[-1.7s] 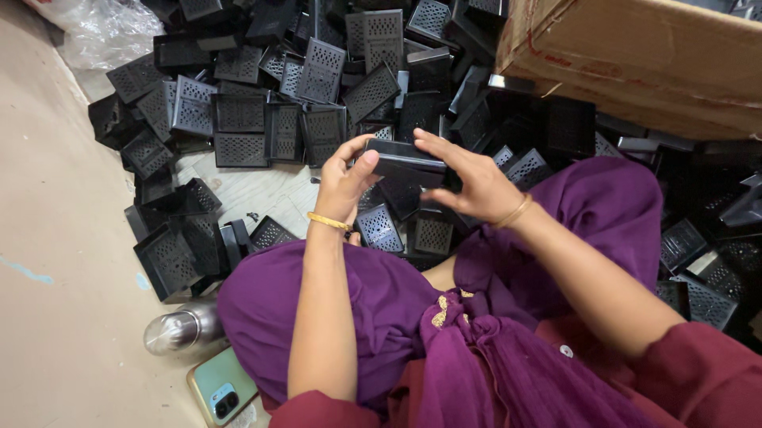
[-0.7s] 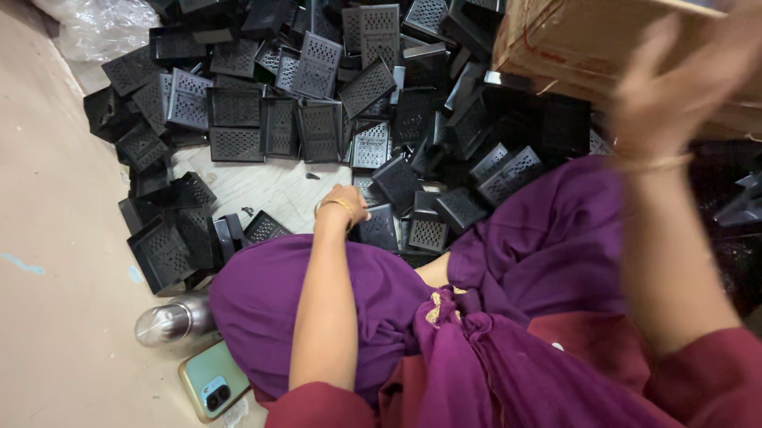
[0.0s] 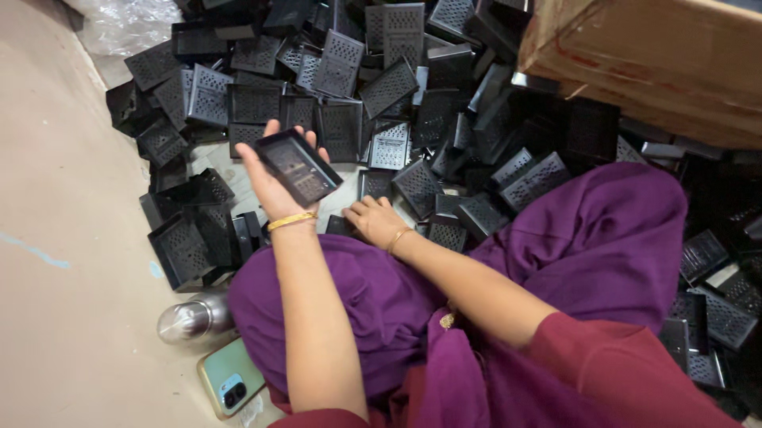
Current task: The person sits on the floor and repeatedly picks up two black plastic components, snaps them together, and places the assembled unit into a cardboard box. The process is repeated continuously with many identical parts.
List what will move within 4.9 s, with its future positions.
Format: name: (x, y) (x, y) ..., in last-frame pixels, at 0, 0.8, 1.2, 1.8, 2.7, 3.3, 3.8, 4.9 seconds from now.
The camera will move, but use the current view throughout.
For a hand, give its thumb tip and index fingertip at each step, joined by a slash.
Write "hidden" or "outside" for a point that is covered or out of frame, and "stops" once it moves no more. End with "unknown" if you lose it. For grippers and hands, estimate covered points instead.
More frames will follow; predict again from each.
black plastic case half: (298, 166) (372, 162) (389, 165) (390, 204) hidden hidden hidden hidden
black plastic case half: (342, 227) (414, 141) (405, 159) (397, 204) hidden hidden hidden hidden
black plastic case half: (376, 187) (376, 187) hidden hidden (379, 202) (358, 168) (399, 174) (399, 185)
black plastic case half: (419, 188) (419, 188) (419, 188) (419, 188) (419, 188) (418, 162) (413, 172) (407, 182)
left hand: (237, 149)/(272, 121) (344, 142)/(369, 109) (373, 145)/(392, 113) (365, 143)/(387, 168) (363, 181)/(350, 170) (342, 149)/(344, 128) (379, 143)/(407, 128) (366, 138)/(402, 117)
right hand: (350, 227)/(339, 211) (396, 179)/(424, 125) (386, 196)/(416, 134) (390, 215)/(386, 190) (470, 143)/(478, 129) (418, 185)/(441, 131) (406, 215)/(417, 139) (413, 198)/(407, 154)

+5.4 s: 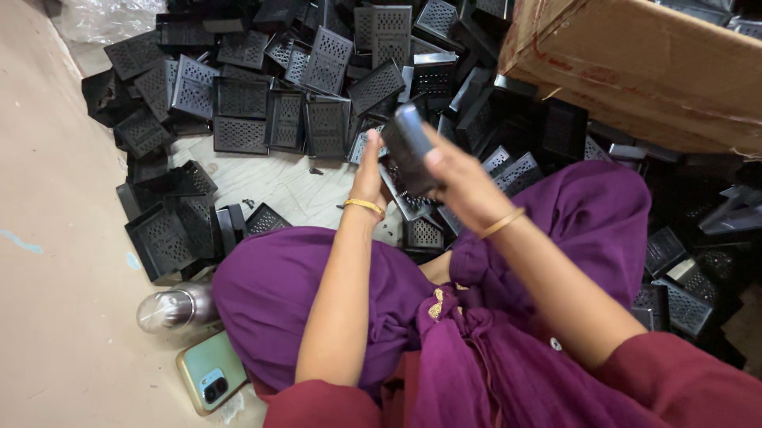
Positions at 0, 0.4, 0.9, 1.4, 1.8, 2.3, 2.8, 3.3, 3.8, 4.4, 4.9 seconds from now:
black plastic case half: (405, 190) (393, 179) (366, 161) (364, 161) (367, 170) (433, 153) (453, 163) (445, 170) (441, 180) (437, 184) (435, 170)
black plastic case half: hidden hidden (420, 233) (420, 233) hidden hidden hidden (420, 230) (462, 185) (452, 187) (439, 162)
black plastic case half: hidden hidden (427, 203) (401, 200) (392, 208) (306, 196) stops
left hand: (376, 133)/(394, 130) (371, 130)/(374, 130) (312, 128)/(331, 114) (310, 130)/(328, 116) (314, 129)/(335, 123) (419, 163)/(413, 144) (455, 213)/(472, 165) (450, 196)/(445, 138) (437, 210)/(446, 150) (440, 207)/(442, 153) (398, 148)/(403, 146)
right hand: (429, 156)/(422, 120) (736, 6)/outside (443, 225)/(423, 186) (459, 179)/(468, 135) (392, 242)/(422, 189) (398, 217)/(419, 176) (419, 251)/(413, 213) (421, 257)/(426, 211) (446, 225)/(456, 156) (436, 225)/(450, 153) (448, 186)/(451, 158)

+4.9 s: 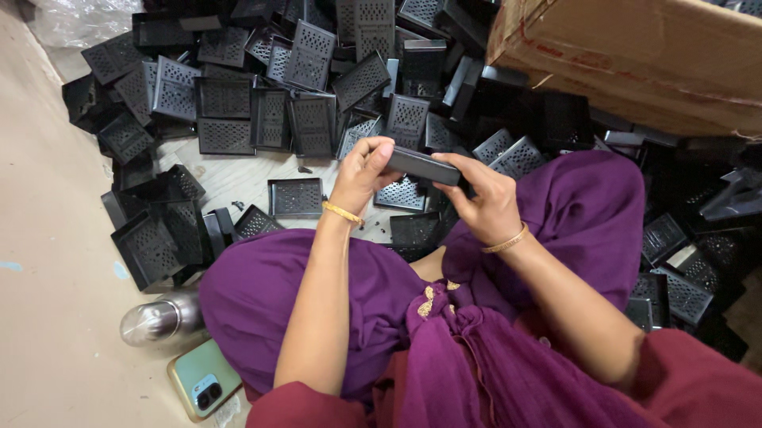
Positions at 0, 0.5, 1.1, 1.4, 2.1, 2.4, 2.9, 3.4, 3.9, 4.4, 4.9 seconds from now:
black plastic case half: (294, 197) (298, 199) (306, 125) (305, 165) (367, 166) (383, 172) (395, 167) (395, 169) (406, 170) hidden hidden
black plastic case half: (401, 193) (401, 193) (393, 191) (386, 190) (394, 164) (401, 172) (395, 149) (396, 149) (409, 162) hidden hidden
black plastic case half: hidden hidden hidden hidden hidden hidden (389, 202) (389, 202) (389, 202) (388, 196) (330, 153)
black plastic case half: (413, 228) (413, 228) (413, 228) (413, 228) (413, 228) (413, 228) (413, 228) (413, 228) (413, 228) (413, 228) (395, 238)
left hand: (385, 145)/(393, 141) (340, 192)/(328, 187) (271, 140)/(258, 112) (242, 142)/(284, 116) (375, 199)/(369, 136) (390, 207)/(386, 141) (358, 157)/(356, 128) (359, 153)/(367, 129) (370, 148)/(381, 140) (375, 179)/(360, 167) (321, 150)/(310, 118)
right hand: (438, 183)/(439, 154) outside/(743, 5) (403, 208)/(398, 189) (376, 216)/(381, 166) (392, 198)/(396, 140) (392, 203)/(393, 144) (406, 200)/(412, 140) (425, 187)/(416, 144) (434, 187)/(424, 158) (678, 29)/(665, 28) (402, 222)/(396, 214)

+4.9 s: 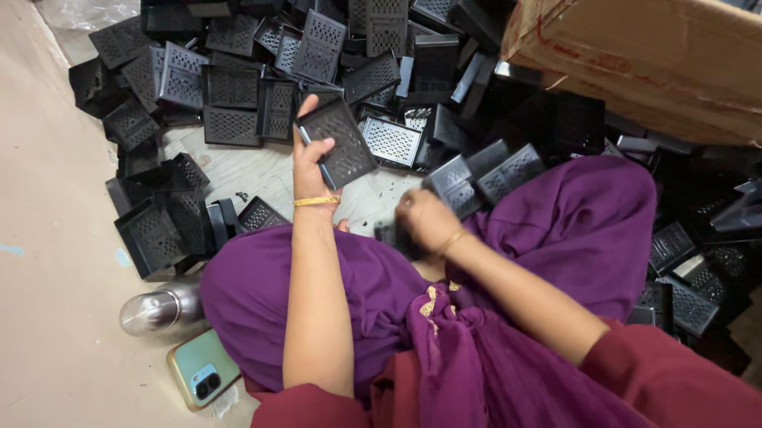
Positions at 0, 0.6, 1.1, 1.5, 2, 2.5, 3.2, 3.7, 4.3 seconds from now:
black plastic case half: (337, 143) (398, 161) (412, 169) (414, 176) (423, 168) hidden hidden hidden hidden
black plastic case half: (399, 232) (425, 150) (432, 171) (431, 176) (427, 161) hidden hidden hidden hidden
black plastic case half: hidden (416, 228) (416, 228) (416, 228) (416, 228) (421, 228) (366, 153) (408, 192) (422, 167)
black plastic case half: hidden hidden hidden hidden hidden (458, 190) (437, 173) (424, 177) (444, 173)
left hand: (327, 140)/(318, 107) (400, 168)/(395, 124) (416, 201)/(419, 135) (417, 189)/(424, 147) (380, 146)/(398, 142) (414, 205)/(418, 189) (357, 158)/(353, 113) (395, 155)/(409, 141) (428, 200)/(427, 135)
right hand: (405, 216)/(400, 208) (416, 182)/(431, 136) (427, 207)/(430, 146) (424, 205)/(431, 143) (446, 189)/(438, 155) (683, 61)/(694, 18) (431, 191)/(424, 180) (416, 189)/(428, 172) (430, 206)/(437, 140)

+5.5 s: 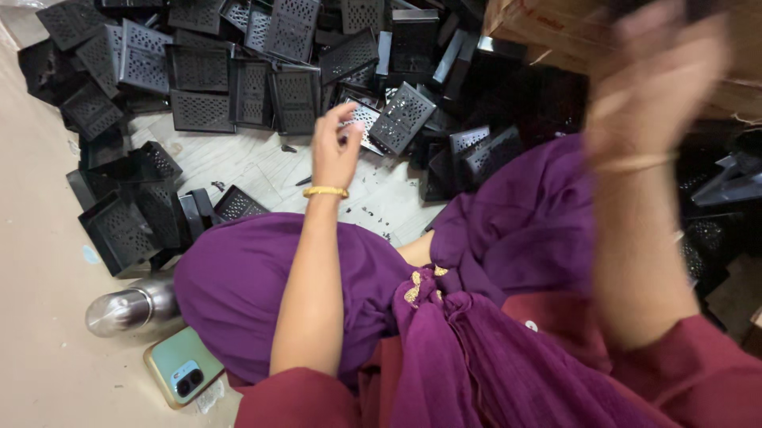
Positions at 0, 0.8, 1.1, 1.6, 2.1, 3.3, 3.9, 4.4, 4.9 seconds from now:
black plastic case half: (402, 117) (343, 127) (341, 126) (391, 177) (396, 175) (412, 170) (422, 148) (415, 158) (618, 25)
black plastic case half: hidden (429, 172) (439, 171) (427, 172) (427, 168) (418, 159) (422, 140) (415, 149) (623, 25)
left hand: (358, 124)/(355, 102) (335, 151)/(326, 144) (335, 165)/(318, 154) (385, 172)/(379, 146) (402, 200)/(403, 146) (380, 152)/(384, 139) (372, 140)/(385, 119) (392, 152)/(406, 147) (384, 146)/(372, 102)
right hand: (604, 49)/(610, 54) (424, 217)/(425, 214) (444, 149)/(433, 129) (412, 195)/(418, 138) (414, 199)/(420, 137) (413, 198)/(425, 144) (439, 162)/(436, 129) (442, 170)/(440, 127) (677, 12)/(642, 42)

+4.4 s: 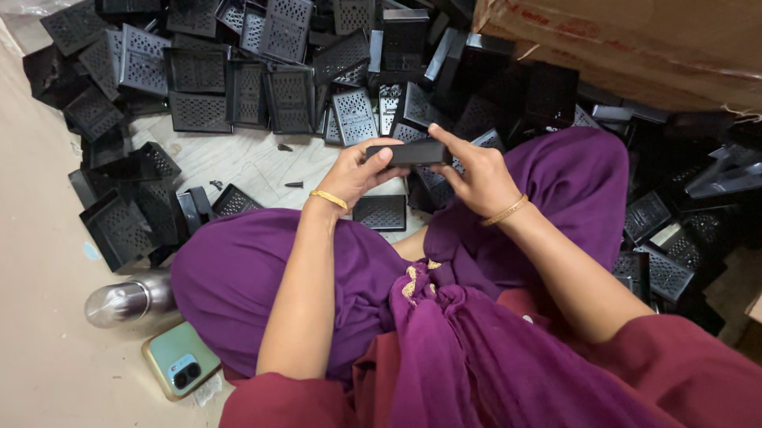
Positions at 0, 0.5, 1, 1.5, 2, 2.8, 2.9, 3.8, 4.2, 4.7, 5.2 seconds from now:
black plastic case half: (407, 155) (600, 22) hidden hidden hidden hidden hidden hidden hidden hidden hidden
black plastic case half: (410, 147) (607, 22) hidden hidden hidden hidden hidden hidden hidden hidden hidden
black plastic case half: (355, 117) (355, 117) (355, 154) (386, 182) (423, 167) (450, 173) (447, 169) hidden hidden hidden hidden
black plastic case half: (380, 213) (380, 213) (372, 215) (432, 171) (436, 163) (424, 155) (423, 155) hidden hidden hidden hidden
black plastic case half: (290, 100) (290, 100) (290, 100) (290, 100) (290, 100) (290, 100) (290, 100) (290, 100) (290, 100) (326, 157) (408, 154)
black plastic case half: (248, 93) (248, 93) (248, 93) (248, 93) (248, 93) (248, 93) (248, 93) (248, 93) (248, 93) (281, 116) (308, 119)
black plastic case half: (341, 56) (341, 56) (341, 56) (341, 56) (341, 56) (341, 56) (341, 56) (341, 56) (340, 50) (315, 77) (462, 137)
left hand: (387, 151)/(401, 146) (380, 146)/(368, 103) (360, 170)/(341, 142) (372, 147)/(367, 144) (408, 189)/(402, 141) (385, 152)/(389, 139) (375, 148)/(384, 141) (304, 114)/(288, 101) (253, 93)/(211, 71) (319, 147)/(307, 136) (396, 150)/(403, 128)
right hand: (437, 168)/(433, 125) (658, 8)/(626, 38) (373, 212)/(369, 202) (437, 161)/(430, 129) (420, 191)/(434, 127) (415, 199)/(430, 130) (422, 185)/(428, 142) (381, 116)/(377, 88) (314, 89)/(342, 49) (333, 140)/(322, 119) (500, 122)/(487, 108)

